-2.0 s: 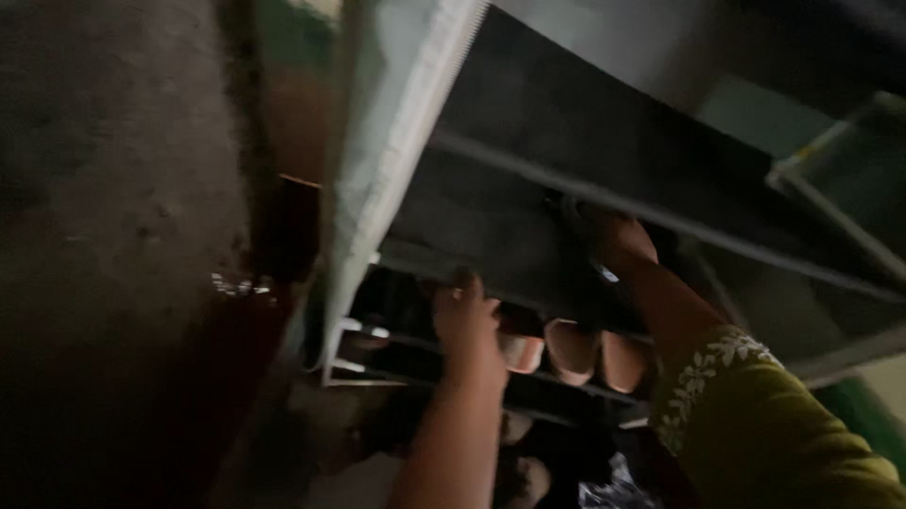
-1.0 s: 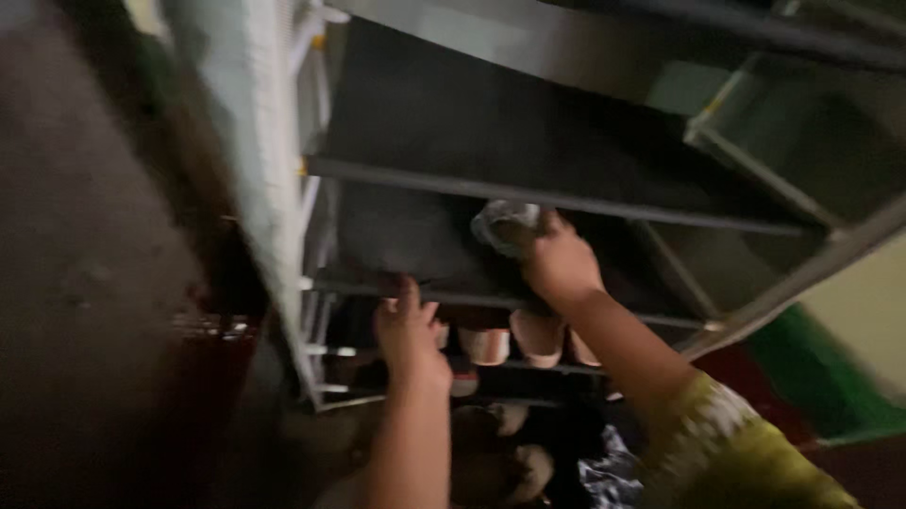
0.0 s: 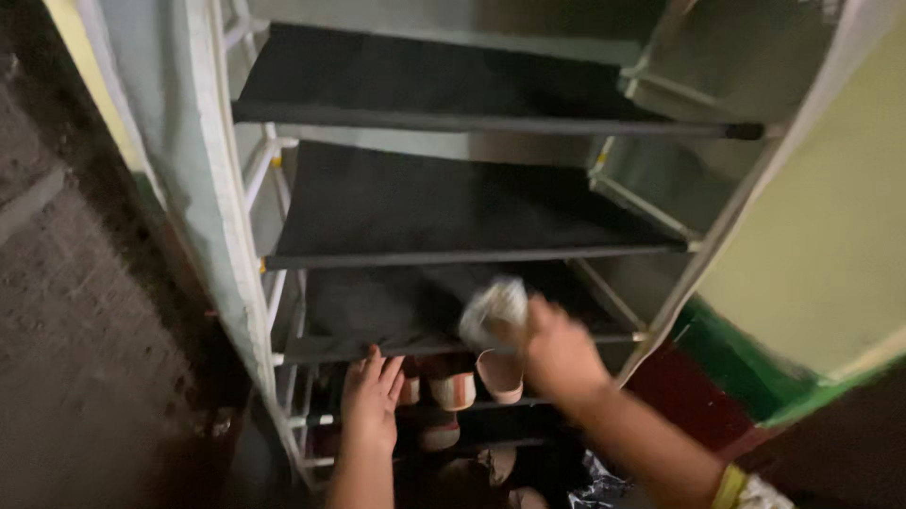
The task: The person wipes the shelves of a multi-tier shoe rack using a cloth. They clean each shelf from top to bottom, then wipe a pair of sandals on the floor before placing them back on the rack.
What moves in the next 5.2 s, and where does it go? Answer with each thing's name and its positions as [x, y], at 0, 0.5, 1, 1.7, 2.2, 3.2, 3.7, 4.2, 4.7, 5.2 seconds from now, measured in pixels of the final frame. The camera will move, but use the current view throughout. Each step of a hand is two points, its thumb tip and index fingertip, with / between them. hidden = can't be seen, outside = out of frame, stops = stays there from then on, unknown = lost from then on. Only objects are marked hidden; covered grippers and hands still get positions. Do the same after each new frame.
pale blue cleaning cloth: [494, 314] [630, 395] [637, 411] [648, 425] [653, 425] [656, 422] [656, 423] [656, 430] [590, 445] [547, 501]
left hand: [374, 348]/[374, 343] [373, 427]/[354, 412] [399, 459]/[377, 422] [407, 478]/[385, 439] [412, 474]/[390, 436] [421, 462]/[397, 430] [427, 464]/[407, 429] [428, 470]/[408, 432] outside/[501, 461] outside/[531, 463]
right hand: [539, 354]/[519, 320] [623, 410]/[632, 378] [632, 435]/[636, 395] [642, 454]/[647, 410] [646, 456]/[651, 410] [650, 454]/[656, 411] [647, 455]/[653, 413] [650, 464]/[653, 419] [592, 454]/[603, 415] [588, 503]/[560, 451]

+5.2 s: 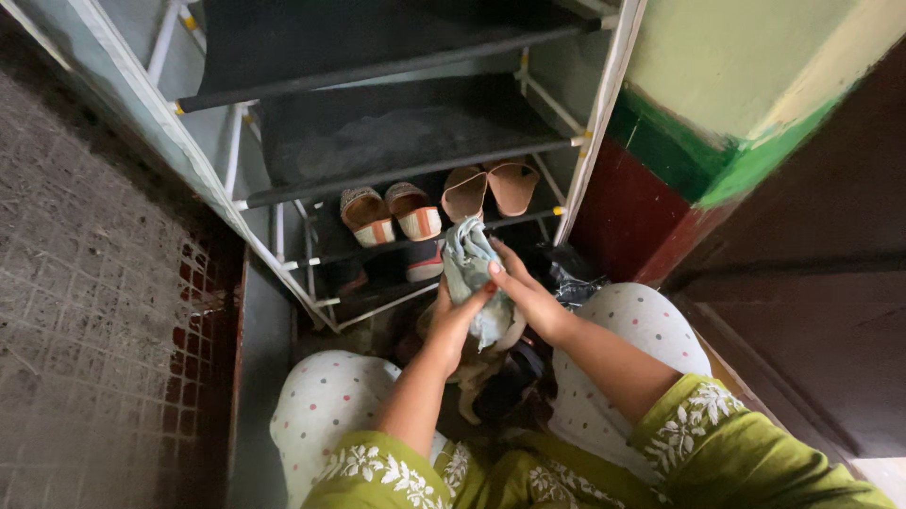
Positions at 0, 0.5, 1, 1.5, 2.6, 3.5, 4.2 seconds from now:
pale blue cleaning cloth: [474, 276] [484, 281] [486, 303] [477, 295] [467, 288] [515, 297] [509, 292]
left hand: [490, 284]/[467, 257] [496, 295]/[472, 264] [498, 304]/[480, 271] [483, 292]/[467, 261] [463, 287]/[439, 262] [510, 304]/[495, 280] [515, 300]/[493, 277]
right hand: [497, 264]/[490, 245] [510, 258]/[525, 215] [500, 270]/[490, 248] [476, 359]/[491, 250] [485, 335]/[504, 307] [541, 280]/[537, 261] [497, 291]/[507, 260]

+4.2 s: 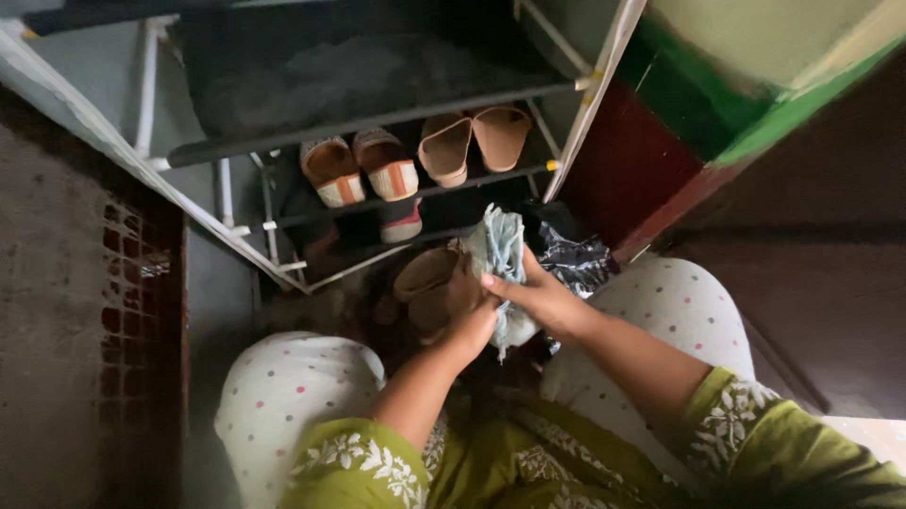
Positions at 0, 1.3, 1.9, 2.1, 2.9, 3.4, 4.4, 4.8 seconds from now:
pale blue cleaning cloth: [501, 271] [566, 224] [569, 224] [557, 220] [538, 256] [540, 293] [675, 338] [704, 401]
black sandal with orange-brown straps: hidden hidden hidden hidden [486, 283] [416, 384] outside hidden
left hand: [507, 278]/[480, 248] [478, 355]/[473, 344] [484, 361]/[477, 353] [491, 365]/[485, 359] [492, 277]/[499, 264] [470, 304]/[484, 286] [400, 300]/[436, 272] [352, 310]/[401, 308]
right hand: [489, 278]/[499, 233] [560, 204]/[558, 196] [562, 204]/[560, 198] [548, 201]/[548, 194] [562, 289]/[542, 225] [573, 350]/[553, 252] [627, 426]/[713, 217] [685, 438]/[766, 300]

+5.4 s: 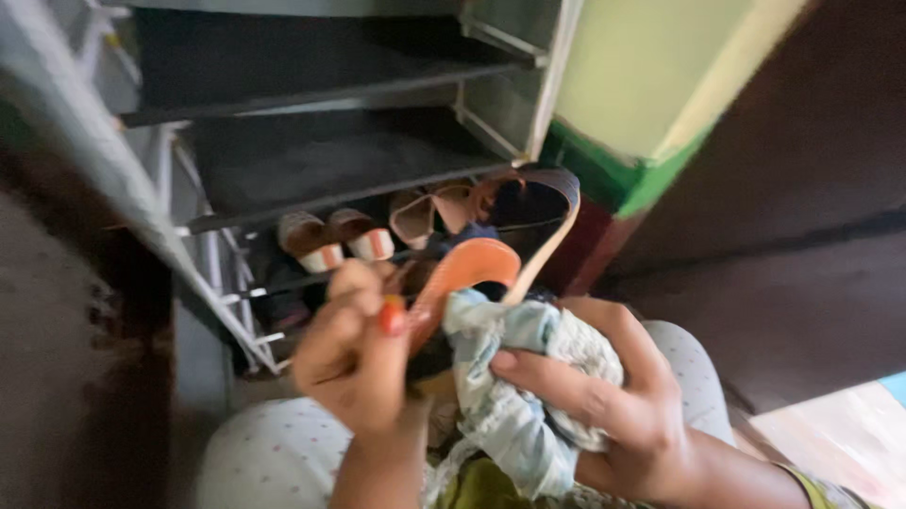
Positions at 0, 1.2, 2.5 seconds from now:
pale blue cleaning cloth: [527, 379] [576, 296] [598, 269]
black sandal with orange-brown straps: [478, 271] [497, 313] [505, 320]
left hand: [396, 304]/[381, 358] [478, 301]/[435, 310] [451, 316]/[439, 323]
right hand: [509, 423]/[514, 359] [573, 331]/[589, 274] [617, 303]/[613, 239]

